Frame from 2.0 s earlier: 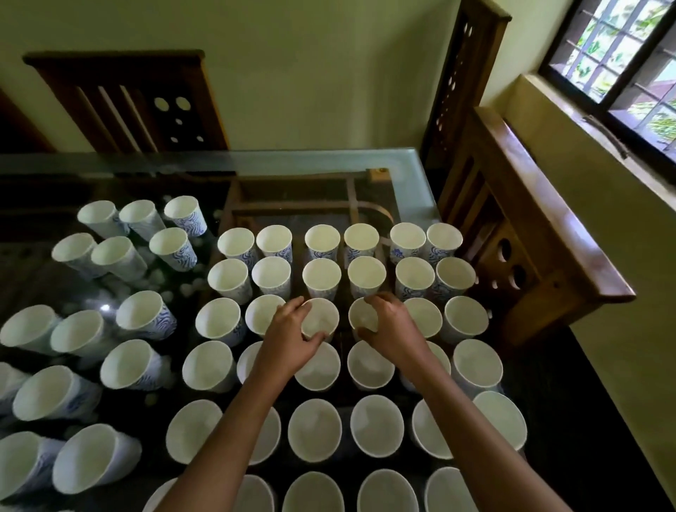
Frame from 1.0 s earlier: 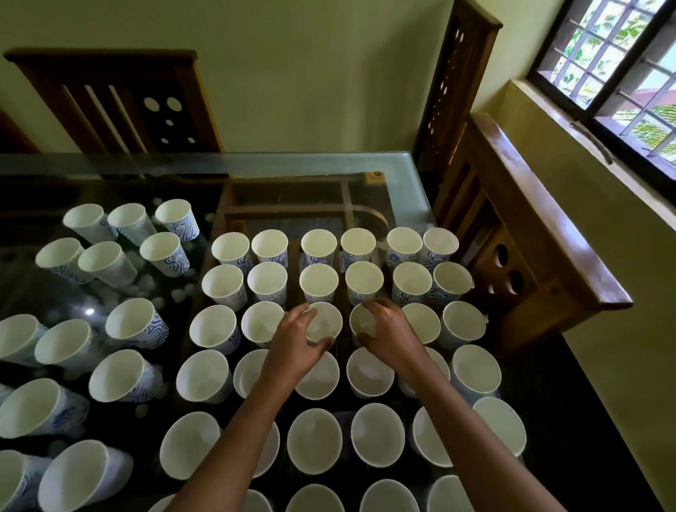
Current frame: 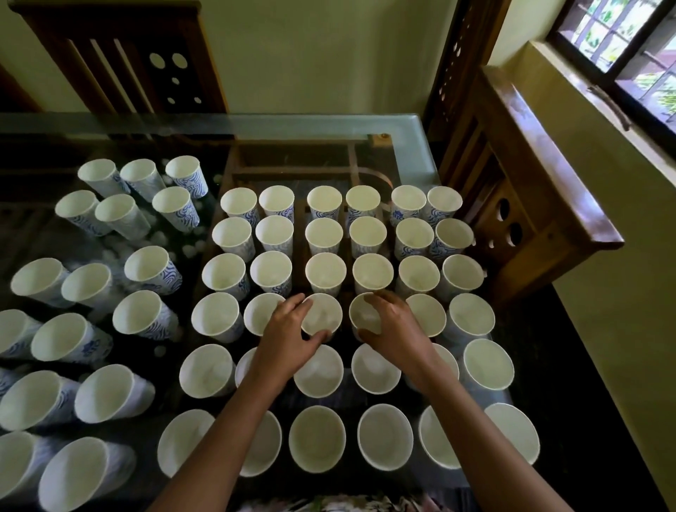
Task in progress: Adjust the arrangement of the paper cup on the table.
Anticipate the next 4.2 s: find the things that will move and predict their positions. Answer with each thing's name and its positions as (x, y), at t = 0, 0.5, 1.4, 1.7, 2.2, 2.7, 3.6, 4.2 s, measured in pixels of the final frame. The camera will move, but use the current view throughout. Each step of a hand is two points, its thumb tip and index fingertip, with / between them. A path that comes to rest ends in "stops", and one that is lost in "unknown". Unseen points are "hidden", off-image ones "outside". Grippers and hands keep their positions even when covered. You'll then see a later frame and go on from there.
white paper cup with blue pattern: (375, 368) (375, 368) (373, 368) (373, 369) (374, 370) (379, 371) (390, 377) (390, 377)
left hand: (329, 329)/(311, 295) (332, 331)/(315, 299) (324, 386)/(305, 340) (325, 388)/(306, 341) (335, 385)/(319, 339) (339, 386)/(324, 342) (339, 466)/(318, 417) (349, 468)/(323, 404)
right hand: (358, 330)/(364, 291) (366, 331)/(370, 289) (359, 395)/(370, 348) (361, 394)/(373, 348) (362, 387)/(372, 342) (366, 389)/(377, 344) (367, 461)/(366, 402) (371, 464)/(371, 403)

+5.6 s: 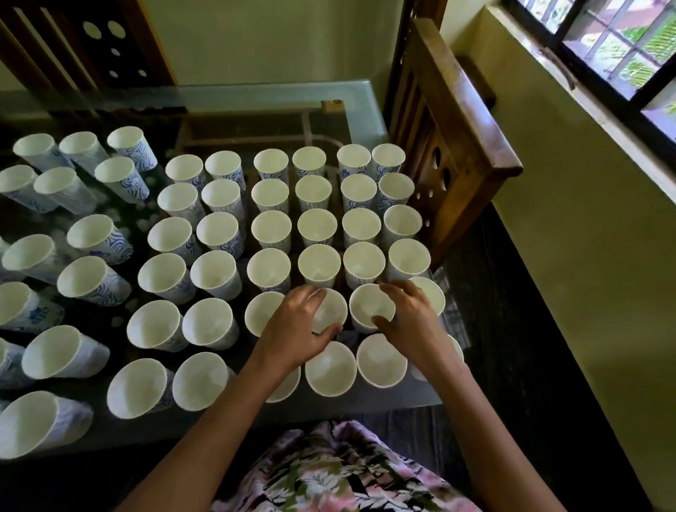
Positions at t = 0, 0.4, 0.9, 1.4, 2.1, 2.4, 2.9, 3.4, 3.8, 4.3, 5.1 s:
left hand: (340, 321)/(325, 282) (370, 321)/(357, 276) (377, 323)/(370, 276) (376, 285)/(362, 252) (376, 271)/(366, 237) (379, 271)/(367, 238) (376, 236)/(362, 207) (374, 234)/(362, 205) (377, 231)/(365, 205) (378, 232)/(366, 205) (380, 273)/(368, 242)
right hand: (375, 314)/(380, 279) (402, 306)/(414, 272) (408, 309)/(424, 273) (402, 286)/(413, 253) (396, 268)/(413, 235) (402, 268)/(419, 234) (393, 226)/(405, 200) (389, 225)/(400, 199) (392, 224)/(403, 194) (393, 219)/(404, 189) (399, 265)/(416, 232)

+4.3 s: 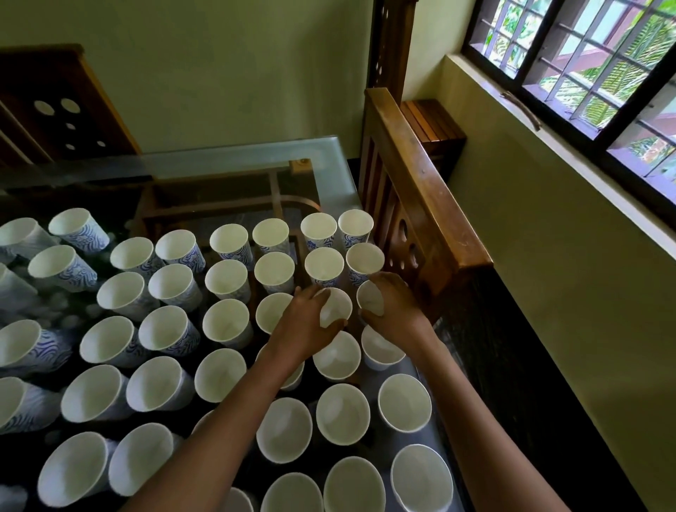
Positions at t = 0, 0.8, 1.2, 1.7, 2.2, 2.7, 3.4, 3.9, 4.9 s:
white paper cup with blue pattern: (342, 414) (342, 414) (342, 414) (342, 414) (345, 413) (350, 421) (355, 419) stops
white paper cup with blue pattern: (354, 487) (354, 487) (354, 487) (354, 487) (354, 487) (354, 487) (354, 487) (354, 487) (365, 505)
left hand: (344, 320)/(330, 287) (348, 374)/(334, 333) (352, 374)/(337, 332) (352, 388)/(331, 347) (360, 431)/(337, 377) (372, 449)/(343, 386) (348, 449)/(346, 393) (351, 452)/(349, 402) outside/(356, 471)
right hand: (360, 305)/(370, 269) (369, 360)/(386, 317) (376, 362)/(395, 316) (389, 392)/(408, 339) (383, 424)/(403, 365) (392, 422)/(412, 364) (397, 424)/(416, 367) (395, 425)/(418, 370) (404, 511)/(433, 439)

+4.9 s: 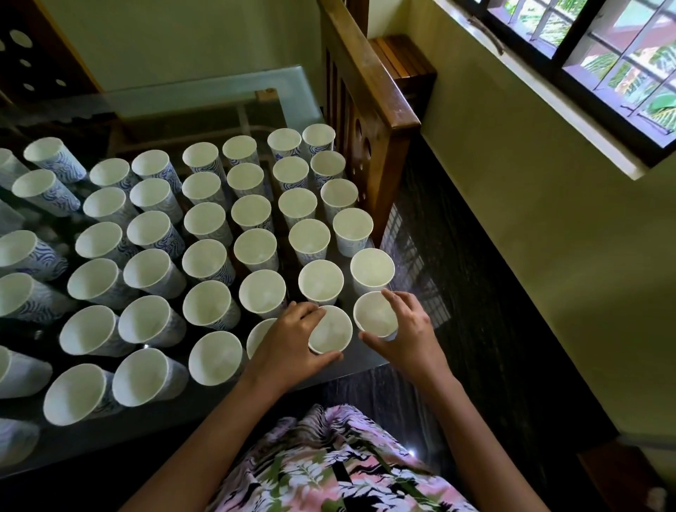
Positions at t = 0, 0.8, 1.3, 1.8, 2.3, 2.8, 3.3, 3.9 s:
left hand: (338, 358)/(322, 313) (323, 353)/(308, 312) (251, 367)/(234, 331) (236, 372)/(215, 332) (229, 355)/(210, 327) (223, 311)/(198, 282) (224, 308)/(202, 279) (221, 300)/(198, 273)
right hand: (360, 334)/(383, 286) (347, 332)/(359, 282) (275, 369)/(274, 318) (264, 376)/(262, 325) (258, 346)/(259, 301) (246, 314)/(246, 273) (250, 312)/(247, 268) (248, 298)/(239, 255)

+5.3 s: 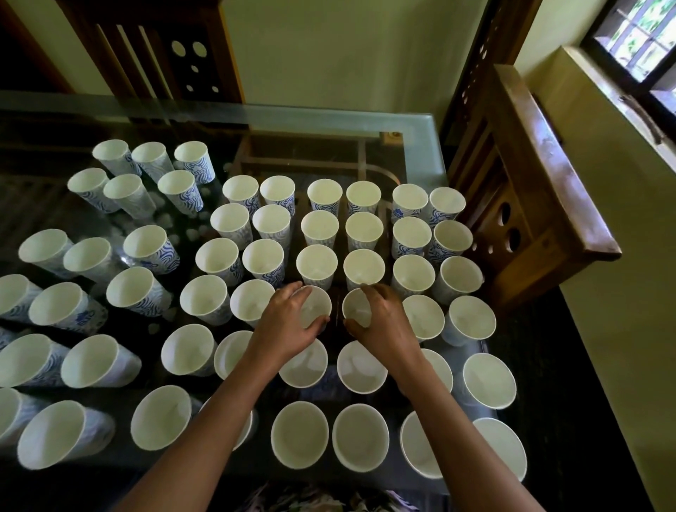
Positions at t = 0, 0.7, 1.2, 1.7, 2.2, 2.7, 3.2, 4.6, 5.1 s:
white paper cup with blue pattern: (13, 416) (13, 416) (13, 416) (13, 416) (13, 416) (0, 419) (20, 412) (27, 409) (23, 413)
white paper cup with blue pattern: (61, 434) (61, 434) (61, 434) (61, 434) (61, 434) (50, 435) (68, 427) (101, 414) (101, 418)
left hand: (325, 315)/(309, 283) (330, 273)/(313, 247) (329, 270)/(313, 242) (301, 282)/(287, 252) (94, 385)/(94, 354) outside outside (11, 445)/(16, 390) (21, 385)/(18, 345)
right hand: (347, 317)/(361, 278) (344, 275)/(358, 245) (346, 274)/(355, 246) (312, 281)/(321, 247) (121, 384)/(131, 344) (10, 466)/(57, 395) (23, 465)/(66, 394) (55, 453)/(94, 376) (54, 398)/(85, 341)

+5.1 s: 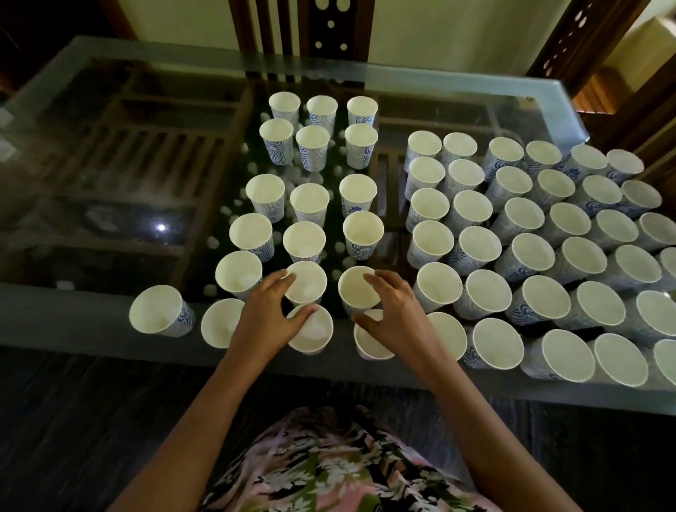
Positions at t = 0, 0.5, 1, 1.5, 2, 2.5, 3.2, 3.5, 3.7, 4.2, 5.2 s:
white paper cup with blue pattern: (305, 283) (310, 278) (329, 279) (325, 276) stops
white paper cup with blue pattern: (359, 289) (356, 285) (378, 281) stops
white paper cup with blue pattern: (304, 242) (304, 242) (304, 242) (304, 242) (304, 242) (304, 242) (304, 242) (304, 242) (304, 242) (304, 242) (332, 227)
left hand: (317, 304)/(293, 271) (324, 288)/(309, 252) (341, 292)/(329, 254) (337, 290)/(326, 252) (334, 285)/(318, 249) (333, 340)/(312, 287) (323, 347)/(316, 293) (325, 349)/(318, 296) (326, 341)/(317, 291) (326, 254)/(311, 226) (345, 235)/(331, 208)
right hand: (352, 314)/(363, 268) (340, 296)/(360, 255) (362, 291)/(379, 252) (363, 290)/(382, 251) (364, 288)/(389, 250) (357, 344)/(374, 292) (362, 357)/(374, 300) (363, 358)/(375, 300) (363, 347)/(377, 294) (359, 264)/(368, 229) (364, 241)/(376, 209)

